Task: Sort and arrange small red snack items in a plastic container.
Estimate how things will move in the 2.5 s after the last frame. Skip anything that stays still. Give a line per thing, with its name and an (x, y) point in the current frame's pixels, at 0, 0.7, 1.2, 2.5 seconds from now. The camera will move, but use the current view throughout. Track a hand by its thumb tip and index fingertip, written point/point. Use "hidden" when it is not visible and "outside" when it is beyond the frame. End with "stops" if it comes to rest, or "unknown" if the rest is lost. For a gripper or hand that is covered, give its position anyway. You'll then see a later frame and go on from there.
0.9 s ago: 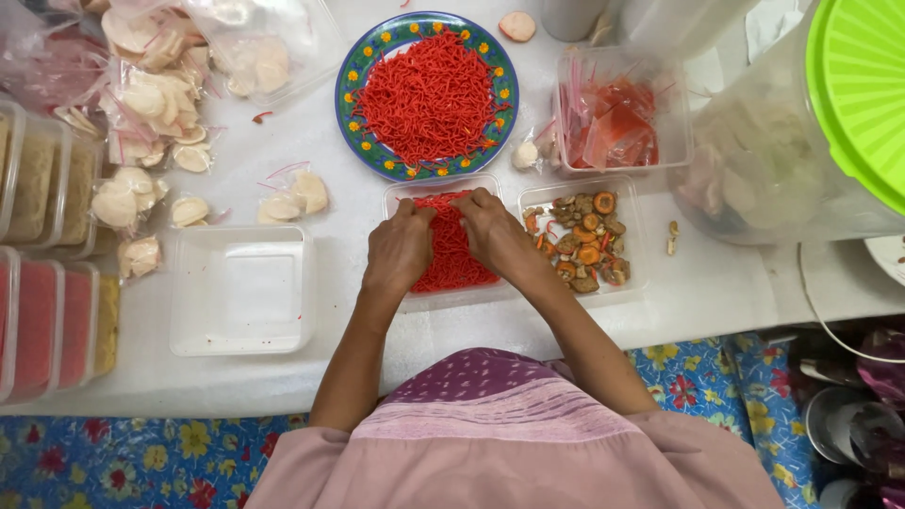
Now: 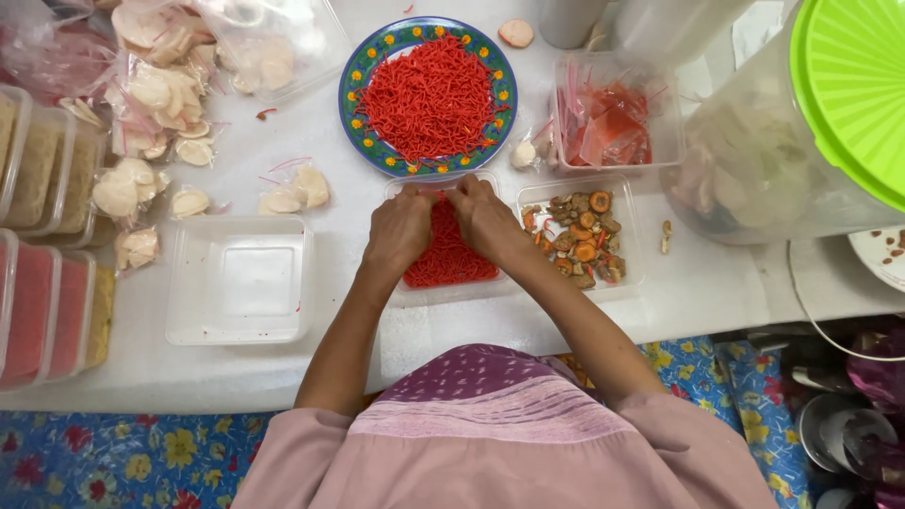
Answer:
left hand: (416, 218)/(432, 212) (408, 218)/(430, 202) (398, 231)/(412, 227) (404, 220)/(408, 219)
right hand: (458, 210)/(448, 201) (466, 213)/(449, 204) (463, 216)/(439, 209) (458, 227)/(429, 216)

